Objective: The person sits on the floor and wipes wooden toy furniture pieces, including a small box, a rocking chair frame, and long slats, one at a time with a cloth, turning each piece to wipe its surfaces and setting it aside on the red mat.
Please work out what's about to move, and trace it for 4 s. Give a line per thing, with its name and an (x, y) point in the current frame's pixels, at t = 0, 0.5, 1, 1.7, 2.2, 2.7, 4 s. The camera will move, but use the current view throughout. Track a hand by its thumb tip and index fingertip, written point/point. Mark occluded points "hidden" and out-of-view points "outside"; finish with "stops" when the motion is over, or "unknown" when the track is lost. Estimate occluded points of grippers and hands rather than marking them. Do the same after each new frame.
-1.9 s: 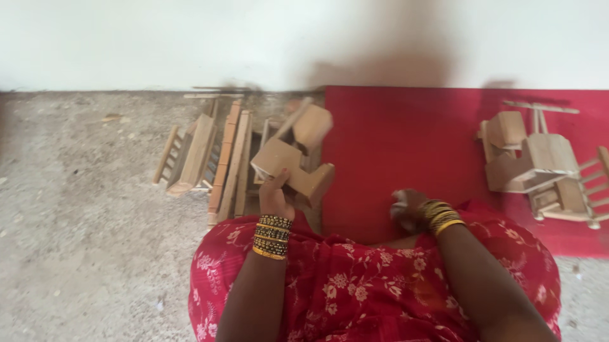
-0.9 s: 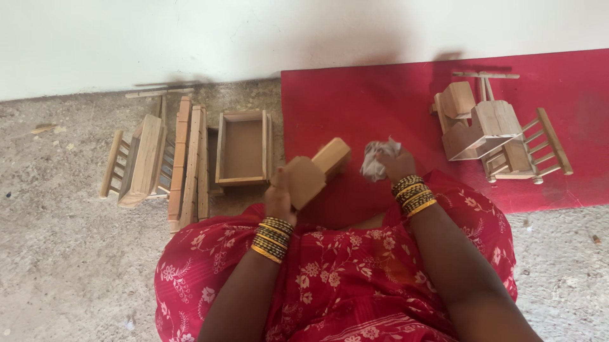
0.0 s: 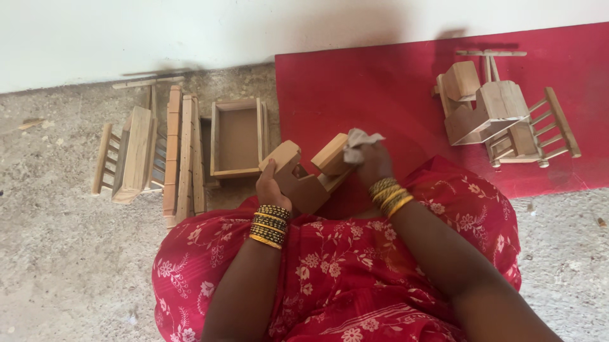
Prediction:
wooden toy vehicle with two block-shaped holders: (307, 176) (309, 176) (316, 170) (317, 173) (345, 176) (329, 185) (330, 188)
white wiping cloth: (359, 144) (334, 164) (307, 209) (341, 181) (320, 170) (346, 166) (314, 149)
left hand: (270, 160)/(279, 158) (269, 160)/(280, 154) (276, 159)/(286, 155) (294, 166)/(298, 156) (294, 168)/(320, 158) (344, 200)/(330, 183) (344, 212)/(330, 194)
right hand: (354, 154)/(354, 146) (334, 175)/(336, 166) (307, 218)/(297, 209) (341, 195)/(342, 186) (310, 199)/(309, 176) (342, 172)/(333, 169) (309, 154)/(301, 148)

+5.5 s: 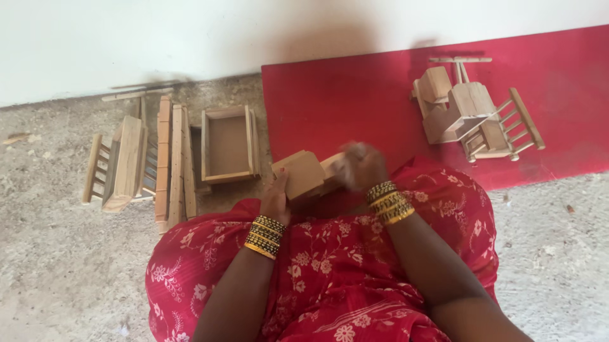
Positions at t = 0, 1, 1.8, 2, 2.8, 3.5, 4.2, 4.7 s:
wooden toy vehicle with two block-shaped holders: (308, 177) (407, 118) (419, 104) (417, 102) (427, 100) (430, 104) (434, 108) (434, 108)
white wiping cloth: (344, 165) (428, 108) (458, 121) (461, 121) (475, 114) (473, 117) (404, 133) (374, 154)
shallow rectangular wooden tray: (227, 144) (227, 144) (227, 144) (227, 144) (227, 144) (227, 144) (230, 143) (256, 137)
left hand: (283, 171)/(290, 164) (304, 174)/(310, 172) (302, 177)/(306, 174) (305, 176)/(309, 174) (299, 174)/(303, 171) (301, 174)/(304, 170) (253, 172)/(247, 170) (244, 159)/(245, 160)
right hand: (342, 155)/(344, 157) (416, 108)/(423, 109) (417, 123)/(416, 100) (421, 111)/(418, 88) (439, 107)/(436, 86) (441, 111)/(438, 88) (404, 125)/(408, 120) (374, 138)/(377, 135)

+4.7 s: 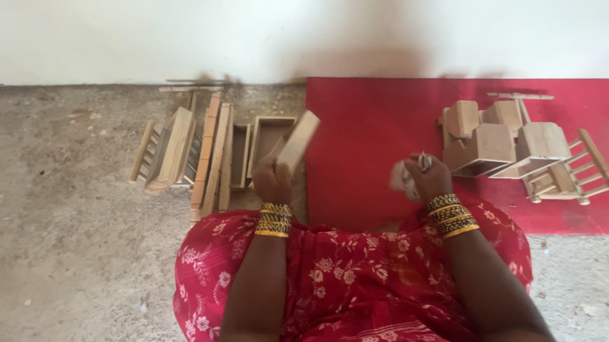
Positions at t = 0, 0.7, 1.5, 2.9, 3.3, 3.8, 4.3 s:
white wiping cloth: (406, 178) (371, 154) (372, 162) (359, 170) (396, 144) (439, 173) (405, 201)
shallow rectangular wooden tray: (293, 144) (343, 181) (340, 186) (341, 156) (348, 165) (372, 173) (371, 217)
left hand: (280, 163)/(280, 164) (315, 169)/(316, 193) (319, 177)/(320, 199) (293, 173)/(308, 170) (301, 172)/(310, 171) (304, 161)/(316, 159) (337, 198)/(344, 200)
right hand: (410, 161)/(412, 159) (357, 152)/(361, 155) (343, 166)/(349, 148) (358, 172)/(352, 167) (381, 161)/(395, 138) (448, 157)/(424, 157) (441, 194)/(415, 207)

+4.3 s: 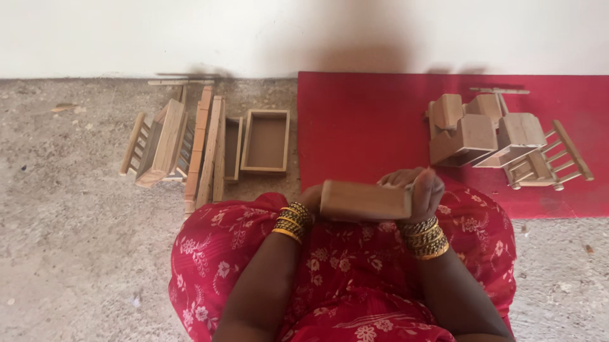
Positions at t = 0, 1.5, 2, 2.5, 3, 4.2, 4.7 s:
white wiping cloth: (400, 183) (338, 232) (351, 218) (335, 186) (348, 230) (462, 142) (406, 154)
shallow rectangular wooden tray: (366, 201) (354, 209) (355, 215) (353, 215) (348, 209) (481, 94) (412, 121)
left hand: (332, 187)/(338, 189) (329, 164)/(331, 160) (332, 168)/(335, 167) (324, 166)/(326, 164) (319, 164)/(318, 160) (297, 161)/(297, 158) (289, 157)/(294, 165)
right hand: (433, 175)/(408, 189) (350, 248)/(332, 240) (355, 233)/(358, 214) (336, 194)/(338, 176) (345, 243)/(346, 236) (455, 135)/(475, 129) (404, 153)/(412, 145)

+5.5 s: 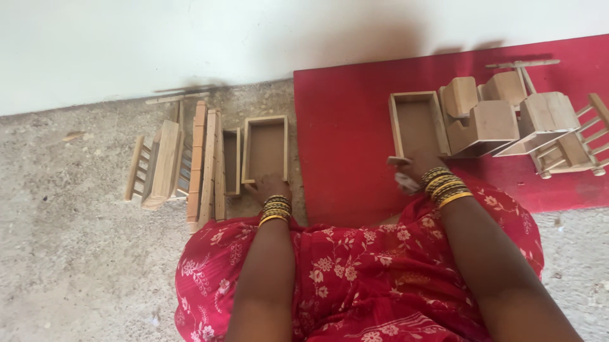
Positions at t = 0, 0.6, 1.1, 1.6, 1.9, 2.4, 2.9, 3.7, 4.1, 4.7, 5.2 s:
white wiping cloth: (404, 177) (392, 168) (341, 182) (359, 164) (367, 143) (374, 187) (346, 206) (330, 171) (422, 155) (351, 179) (380, 206)
shallow rectangular wooden tray: (265, 150) (286, 142) (376, 171) (370, 165) (344, 181) (340, 171) (335, 152) (357, 165) (360, 173) (362, 190) (368, 201)
left hand: (286, 181)/(277, 177) (279, 161)/(288, 174) (328, 175)/(333, 190) (310, 174)/(324, 183) (316, 170)/(318, 194) (284, 165)/(293, 174) (279, 178)/(296, 166) (300, 177)/(316, 172) (294, 161)/(304, 179) (319, 195)/(322, 153) (327, 202)/(334, 158)
right hand: (394, 167)/(402, 163) (395, 146)/(389, 156) (339, 174)/(344, 184) (320, 174)/(312, 168) (359, 152)/(358, 141) (373, 152)/(366, 154) (337, 184)/(330, 182) (328, 184)/(329, 163) (417, 141)/(423, 134) (350, 191)/(352, 195) (381, 210)/(380, 203)

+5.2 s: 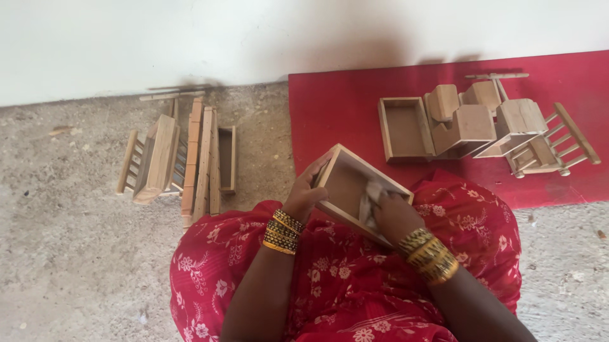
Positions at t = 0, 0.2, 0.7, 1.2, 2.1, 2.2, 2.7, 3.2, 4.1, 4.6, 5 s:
white wiping cloth: (372, 202) (370, 195) (359, 180) (392, 217) (387, 202) (383, 217) (357, 197) (359, 219) (429, 155) (416, 167) (399, 175)
shallow rectangular wooden tray: (362, 196) (365, 196) (371, 194) (369, 201) (368, 199) (369, 199) (372, 198) (334, 147) (406, 123) (411, 114) (408, 113)
left hand: (325, 195)/(332, 154) (327, 198)/(335, 154) (340, 184)/(343, 156) (343, 189)/(344, 161) (343, 191)/(343, 160) (345, 190)/(345, 159) (340, 184)/(338, 159) (317, 172)/(308, 154) (344, 183)/(328, 172) (343, 183)/(329, 171) (307, 156)/(290, 144)
right hand: (373, 206)/(372, 200) (378, 197)/(380, 195) (337, 204)/(335, 199) (387, 235)/(383, 236) (379, 210)/(389, 196) (380, 227)/(391, 221) (354, 203)/(351, 198) (361, 185)/(359, 221) (421, 135)/(431, 136) (414, 149)/(417, 143) (393, 163)/(402, 160)

